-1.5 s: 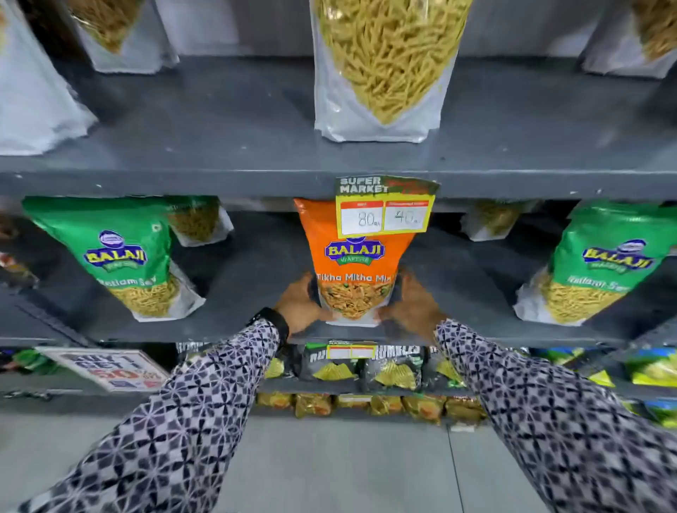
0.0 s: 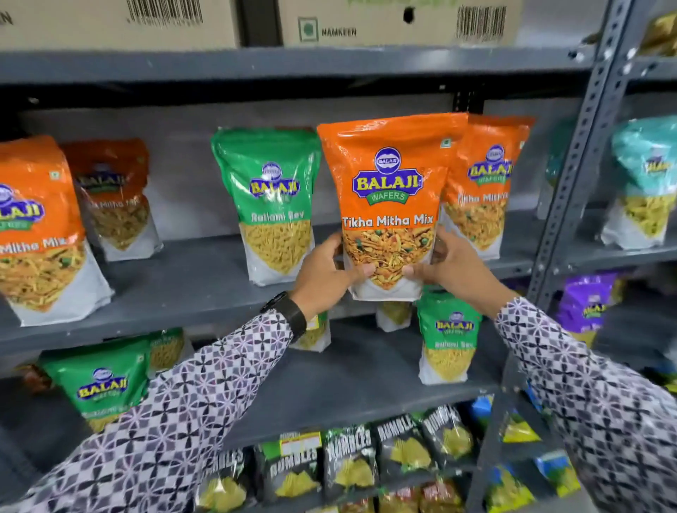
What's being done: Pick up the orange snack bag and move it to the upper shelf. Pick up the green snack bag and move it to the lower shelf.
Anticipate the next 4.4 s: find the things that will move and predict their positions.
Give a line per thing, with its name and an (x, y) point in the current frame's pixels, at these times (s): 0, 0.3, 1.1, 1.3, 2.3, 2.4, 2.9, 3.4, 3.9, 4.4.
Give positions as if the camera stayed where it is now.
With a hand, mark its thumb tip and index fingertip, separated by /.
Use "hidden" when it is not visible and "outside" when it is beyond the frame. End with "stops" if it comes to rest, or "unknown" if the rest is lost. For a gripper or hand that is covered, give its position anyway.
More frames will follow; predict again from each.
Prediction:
orange Tikha Mitha Mix snack bag: (388, 207) (382, 195) (381, 204) stops
green Ratlami Sev snack bag: (273, 205) (273, 205) (273, 205) (273, 205) (273, 271) (275, 304) (290, 373) (293, 363) stops
left hand: (374, 266)/(360, 239) (369, 237)/(360, 216) (304, 242)/(303, 229) (251, 236)/(233, 223) (249, 343)/(234, 306) (252, 374)/(239, 333) (279, 418)/(267, 386) (283, 403)/(272, 374) (277, 376)/(274, 369) (341, 247)/(330, 230)
right hand: (406, 276)/(412, 241) (391, 245)/(400, 222) (363, 239)/(376, 223) (306, 254)/(324, 223) (282, 345)/(300, 305) (285, 375)/(299, 334) (298, 415)/(309, 381) (301, 397)/(311, 368) (319, 370)/(330, 349) (383, 251)/(405, 224)

